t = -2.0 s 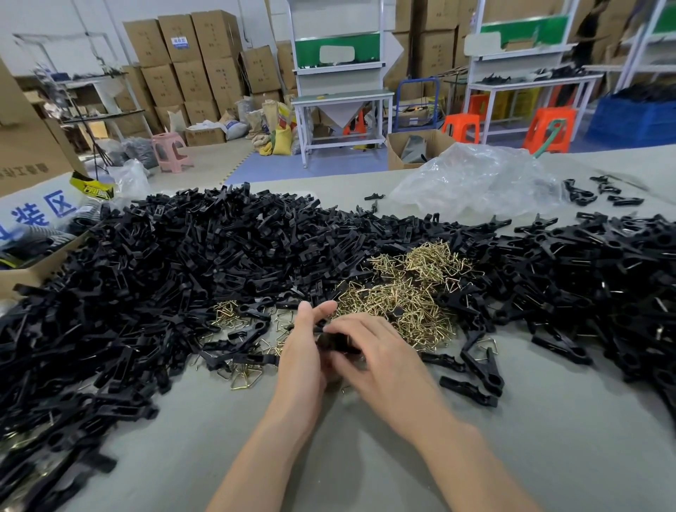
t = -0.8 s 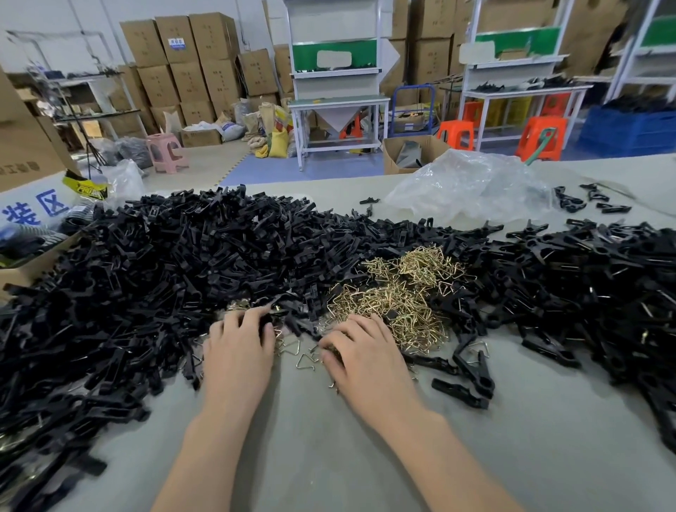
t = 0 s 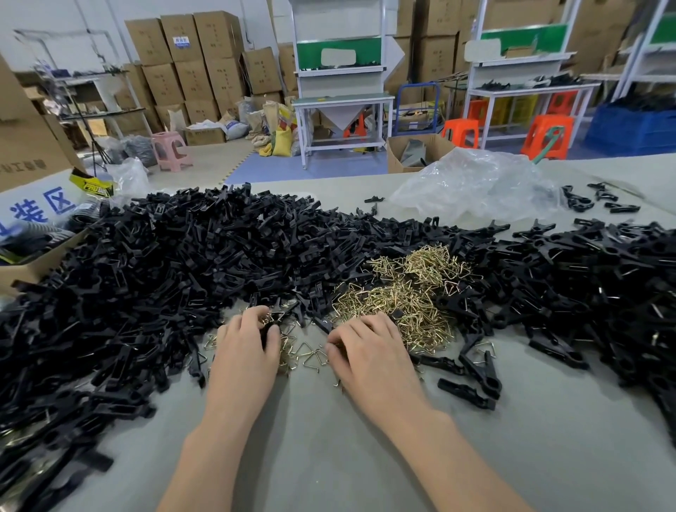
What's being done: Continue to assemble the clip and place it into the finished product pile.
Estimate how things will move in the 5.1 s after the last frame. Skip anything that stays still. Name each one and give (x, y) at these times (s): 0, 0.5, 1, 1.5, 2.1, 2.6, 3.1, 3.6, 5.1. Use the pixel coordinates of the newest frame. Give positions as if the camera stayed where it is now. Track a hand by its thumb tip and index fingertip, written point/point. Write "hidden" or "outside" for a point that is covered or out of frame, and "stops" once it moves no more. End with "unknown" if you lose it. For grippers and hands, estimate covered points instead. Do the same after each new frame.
black plastic clip half: (322, 326) (355, 320) (383, 320) (398, 325) (373, 322) (372, 321) (357, 319) (344, 325) (347, 325)
black plastic clip half: hidden hidden hidden hidden hidden (223, 313) (325, 331) (334, 337) (342, 338)
left hand: (272, 326)/(266, 310) (272, 315)/(277, 308) (254, 317)/(251, 306) (218, 328)/(209, 309) (213, 313)/(220, 303) (213, 305)/(216, 292) (325, 309)/(324, 295) (335, 313)/(340, 302) (319, 306)/(325, 291)
right hand: (327, 340)/(328, 341) (347, 318)/(338, 311) (398, 286)/(377, 310) (406, 288)/(376, 307) (362, 320)/(347, 303) (360, 320)/(346, 303) (350, 328)/(342, 309) (339, 334)/(340, 305) (339, 332)/(351, 318)

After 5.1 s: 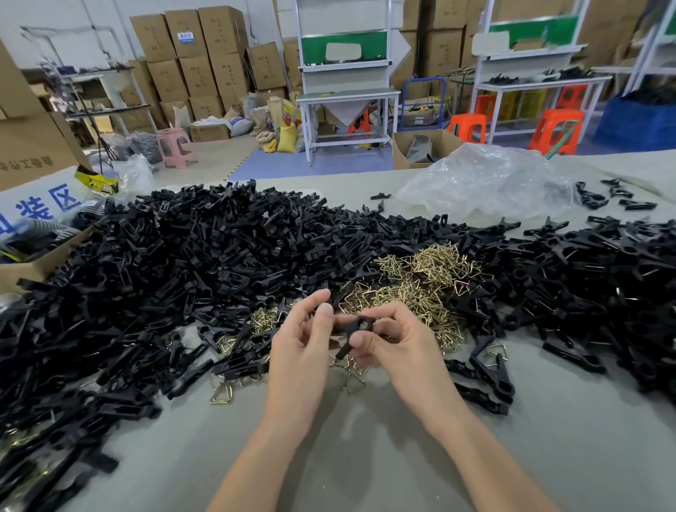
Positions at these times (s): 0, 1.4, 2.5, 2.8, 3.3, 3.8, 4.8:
black plastic clip half: (355, 326) (363, 309) (351, 324) (345, 336) (350, 351) (359, 313) hidden
black plastic clip half: (350, 340) (360, 322) (353, 331) (347, 344) (355, 360) (356, 324) hidden
brass wire spring: hidden (335, 309) (337, 322) (339, 321) (343, 320) (347, 319) hidden
left hand: (326, 307)/(332, 291) (326, 311)/(336, 311) (334, 323)/(355, 336) (335, 300)/(376, 324) (340, 302)/(375, 321) (329, 300)/(365, 317) (255, 302)/(230, 285)
right hand: (346, 335)/(359, 320) (364, 322)/(368, 302) (346, 343)/(349, 319) (332, 349)/(329, 337) (335, 362)/(341, 355) (360, 329)/(364, 311) (354, 326)/(348, 312)

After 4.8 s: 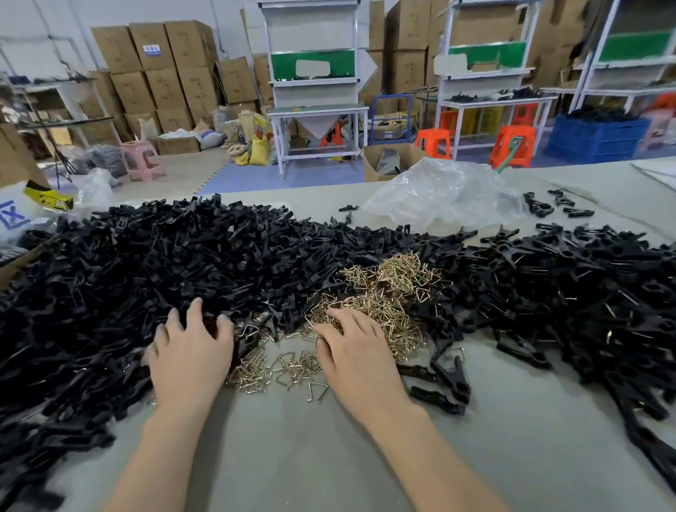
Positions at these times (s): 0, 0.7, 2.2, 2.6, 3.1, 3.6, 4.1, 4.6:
black plastic clip half: hidden hidden (234, 318) (207, 332) (294, 311) (331, 324) (337, 332) (365, 303)
black plastic clip half: hidden hidden hidden (296, 307) (314, 325) (347, 328) (344, 340) (364, 317)
left hand: (219, 318)/(192, 301) (189, 294)/(202, 282) (236, 325)/(233, 298) (215, 313)/(198, 302) (295, 316)/(298, 288) (325, 337)/(330, 314) (328, 337)/(336, 323) (340, 345)/(330, 323)
right hand: (319, 337)/(314, 323) (325, 337)/(317, 332) (331, 291)/(328, 287) (284, 307)/(293, 290) (308, 330)/(297, 324) (347, 320)/(338, 303) (346, 325)/(340, 298) (375, 307)/(376, 295)

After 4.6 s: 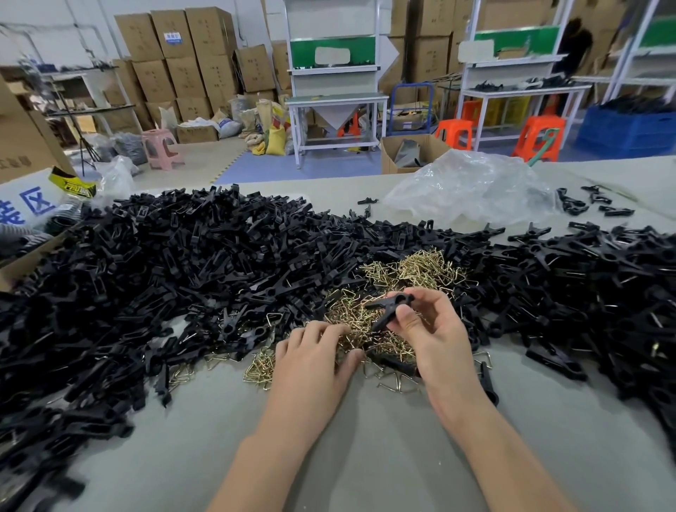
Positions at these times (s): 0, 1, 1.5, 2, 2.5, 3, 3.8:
black plastic clip half: (388, 303) (382, 305) (382, 305) (362, 315) (351, 317) (350, 318) hidden
black plastic clip half: (387, 317) (383, 320) (383, 318) (360, 329) (352, 330) (351, 331) (345, 367)
brass wire spring: hidden hidden hidden (323, 330) (340, 325) (340, 326) hidden
left hand: (361, 345)/(350, 321) (326, 327)/(333, 324) (301, 341)/(334, 312) (318, 318)/(322, 306) (336, 326)/(325, 307) (335, 325)/(324, 310) (328, 316)/(353, 326)
right hand: (399, 307)/(400, 295) (396, 309)/(396, 297) (396, 309)/(396, 298) (369, 322)/(373, 312) (364, 332)/(372, 320) (363, 335)/(373, 322) (328, 379)/(330, 365)

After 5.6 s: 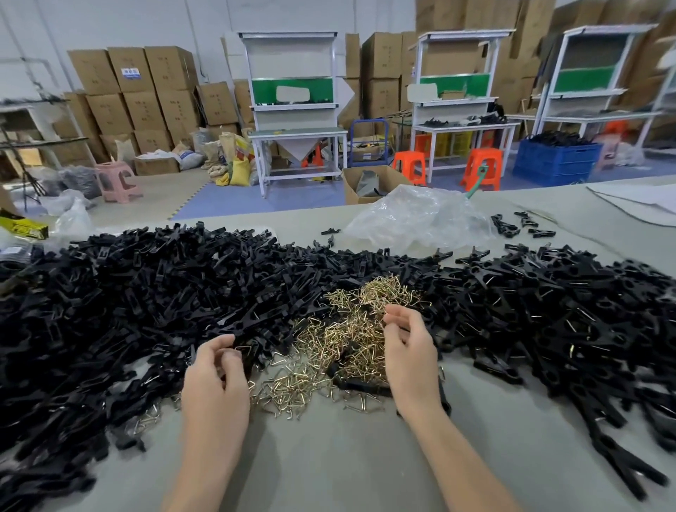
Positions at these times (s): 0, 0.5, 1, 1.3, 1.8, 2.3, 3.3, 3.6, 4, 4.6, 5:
black plastic clip half: hidden hidden hidden hidden (142, 350) (183, 356) (270, 371) (292, 353) (318, 351) (315, 351) (309, 352)
black plastic clip half: hidden hidden hidden hidden hidden hidden hidden (241, 352) (271, 351) (298, 335) (300, 340)
left hand: (228, 352)/(236, 338) (173, 367)/(158, 363) (186, 367)/(171, 367) (167, 343)/(181, 360) (129, 344)/(154, 334) (124, 339)/(151, 324) (253, 338)/(281, 344) (222, 348)/(246, 351) (275, 347)/(293, 339) (287, 344)/(289, 330) (291, 340)/(296, 336)
right hand: (390, 322)/(382, 305) (292, 364)/(276, 354) (296, 365)/(278, 363) (298, 364)/(277, 366) (299, 365)/(279, 365) (300, 366)/(280, 367) (274, 365)/(255, 367) (291, 365)/(281, 357) (316, 364)/(306, 347) (315, 347)/(306, 333) (309, 350)/(308, 326)

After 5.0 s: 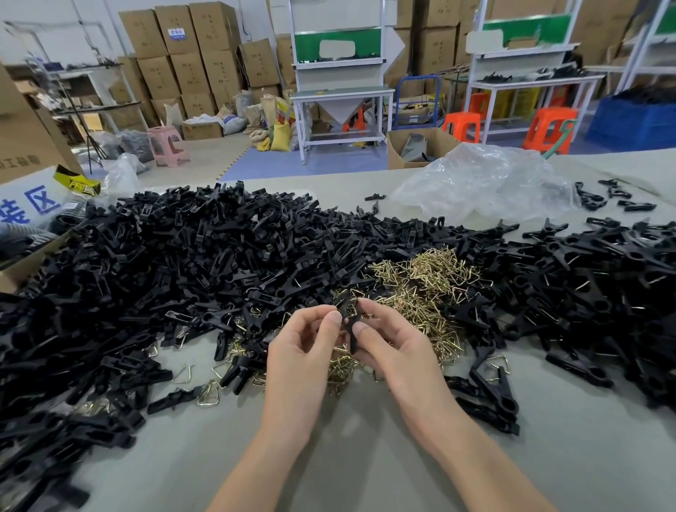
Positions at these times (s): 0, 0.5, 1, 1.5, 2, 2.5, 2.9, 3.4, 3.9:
black plastic clip half: (354, 327) (358, 324) (371, 320) (388, 308) (382, 314) (374, 321) (367, 328) (367, 331) (362, 339)
black plastic clip half: (344, 314) (351, 315) (370, 308) (388, 296) (381, 301) (371, 307) (360, 316) (359, 320) (354, 327)
brass wire spring: hidden hidden hidden hidden hidden (346, 323) (354, 329) (354, 332) (353, 339)
left hand: (335, 314)/(340, 310) (343, 320)/(350, 320) (342, 328)/(343, 304) (348, 336)/(348, 340) (330, 326)/(343, 307) (335, 322)/(352, 308) (348, 329)/(344, 299) (351, 333)/(352, 304) (350, 339)/(350, 310)
right hand: (354, 325)/(353, 299) (357, 324)/(358, 296) (375, 314)/(383, 299) (394, 303)/(404, 289) (387, 309)/(395, 294) (376, 314)/(373, 291) (369, 317)/(361, 297) (373, 320)/(357, 301) (367, 328)/(352, 308)

